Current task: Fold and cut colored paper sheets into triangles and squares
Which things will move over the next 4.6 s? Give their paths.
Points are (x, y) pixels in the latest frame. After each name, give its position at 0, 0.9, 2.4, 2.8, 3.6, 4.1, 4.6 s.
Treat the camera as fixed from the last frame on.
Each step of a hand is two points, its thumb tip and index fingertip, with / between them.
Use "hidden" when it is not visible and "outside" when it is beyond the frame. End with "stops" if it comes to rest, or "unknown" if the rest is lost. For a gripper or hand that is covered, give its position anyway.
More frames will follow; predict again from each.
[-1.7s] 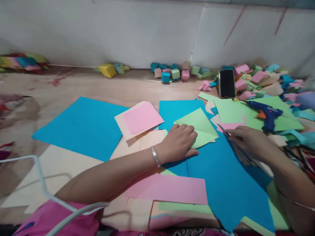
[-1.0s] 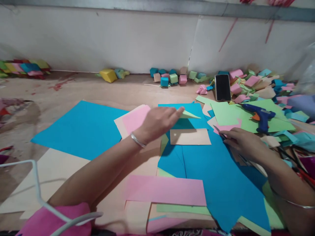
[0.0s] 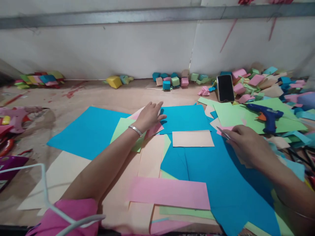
blue paper sheet: (185, 119) (188, 97) (193, 155) (202, 149) (197, 153) (197, 155) (196, 142)
peach rectangular paper strip: (193, 139) (244, 119) stops
left hand: (165, 117)/(164, 104) (161, 95)/(159, 89) (171, 188)/(174, 184) (182, 173)/(185, 178) (168, 156)/(166, 146) (170, 150)/(170, 149) (174, 154)/(175, 154)
right hand: (228, 139)/(222, 134) (255, 123)/(253, 110) (217, 159)/(206, 158) unknown

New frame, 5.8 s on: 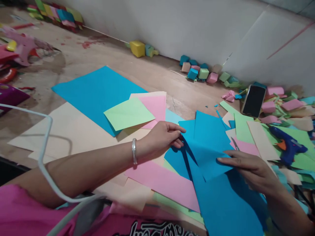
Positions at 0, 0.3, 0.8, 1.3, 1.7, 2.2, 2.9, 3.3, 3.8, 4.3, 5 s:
blue paper sheet: (206, 155) (206, 151) (215, 141) (177, 168) (187, 168) (181, 159) (185, 154) (185, 154) (186, 155) (185, 155) (188, 156)
left hand: (180, 135)/(187, 133) (184, 133)/(185, 136) (207, 153)/(196, 136) (188, 162)/(193, 147) (209, 190)/(195, 153) (193, 198)/(188, 192) (190, 153)/(178, 160) (182, 155)/(180, 157) (181, 154)/(177, 157) (176, 154)/(177, 156) (189, 151)/(180, 153)
right hand: (235, 164)/(220, 160) (233, 162)/(218, 158) (233, 164)/(236, 145) (240, 175)/(251, 148) (222, 166)/(216, 171) (224, 172)/(216, 170) (218, 170)/(217, 174) (220, 169)/(216, 171) (221, 168)/(217, 171) (221, 169)/(220, 174) (218, 170)/(218, 177)

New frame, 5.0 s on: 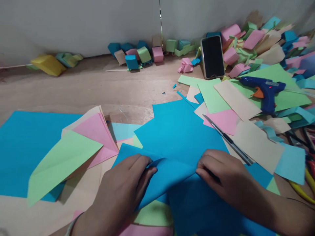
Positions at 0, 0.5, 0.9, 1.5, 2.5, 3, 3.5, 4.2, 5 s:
blue paper sheet: (157, 176) (157, 175) (158, 176) (158, 176) (157, 173) (157, 174) (161, 176) (164, 174) (162, 169)
left hand: (154, 170)/(147, 176) (154, 170)/(146, 176) (154, 168)/(145, 176) (154, 169)/(145, 176) (151, 168)/(142, 164) (153, 172)/(145, 171) (150, 173)/(170, 159) (165, 201)/(168, 158) (165, 196)/(181, 173)
right hand: (199, 170)/(203, 176) (198, 171)/(203, 177) (198, 170)/(203, 177) (198, 168)/(203, 180) (199, 177)/(194, 178) (198, 179)/(198, 187) (198, 179)/(200, 187) (209, 191)/(188, 179) (203, 188)/(184, 177)

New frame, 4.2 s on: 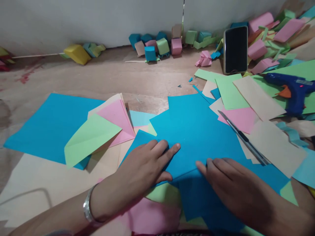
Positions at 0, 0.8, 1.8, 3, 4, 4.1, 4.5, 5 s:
blue paper sheet: (175, 161) (173, 156) (158, 161) (190, 182) (193, 178) (191, 177) (191, 170) (191, 148)
left hand: (174, 183)/(179, 147) (175, 179)/(192, 161) (133, 220)/(141, 198) (147, 223)/(160, 206) (161, 182)/(164, 182) (161, 183)/(164, 182) (155, 174)/(161, 173) (156, 164)/(155, 165)
right hand: (217, 181)/(197, 168) (212, 178)/(193, 166) (216, 175)/(193, 166) (220, 167)/(205, 157) (217, 168)/(202, 162) (213, 168)/(199, 162) (210, 164)/(199, 157) (207, 158)/(206, 156)

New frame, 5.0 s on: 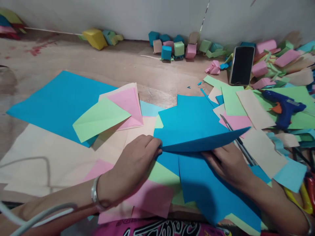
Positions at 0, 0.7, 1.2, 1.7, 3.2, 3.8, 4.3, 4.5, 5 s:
blue paper sheet: (193, 141) (183, 133) (182, 136) (182, 133) (191, 134) (197, 134) (198, 136) (189, 137) (184, 142)
slim metal craft knife: (239, 141) (239, 141) (239, 141) (239, 141) (235, 135) (237, 144) (225, 160) (221, 161) (220, 166)
left hand: (161, 150)/(158, 151) (160, 146)/(155, 152) (171, 157)/(181, 154) (157, 157)/(160, 157) (195, 129)/(197, 107) (192, 124)/(193, 123) (196, 126)/(207, 113) (205, 157)/(218, 146) (205, 156)/(218, 144)
right hand: (206, 151)/(205, 150) (201, 149)/(210, 152) (200, 158)/(187, 151) (204, 162)/(195, 153) (243, 148)/(242, 138) (256, 163)/(244, 153) (247, 169)/(231, 158) (241, 171)/(227, 158) (240, 178)/(224, 164)

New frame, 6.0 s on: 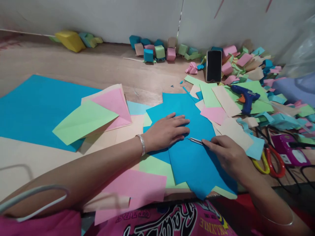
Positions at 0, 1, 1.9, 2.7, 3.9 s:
blue paper sheet: (170, 134) (169, 129) (176, 124) (173, 123) (173, 123)
slim metal craft knife: (197, 141) (199, 138) (198, 131) (194, 135) (178, 141)
left hand: (185, 137)/(189, 134) (180, 139)/(190, 129) (187, 132)/(194, 122) (179, 138)/(187, 128) (177, 135)/(186, 128)
right hand: (216, 149)/(202, 142) (216, 145)/(203, 139) (214, 135)/(202, 132) (213, 140)/(199, 137) (200, 140)/(189, 136)

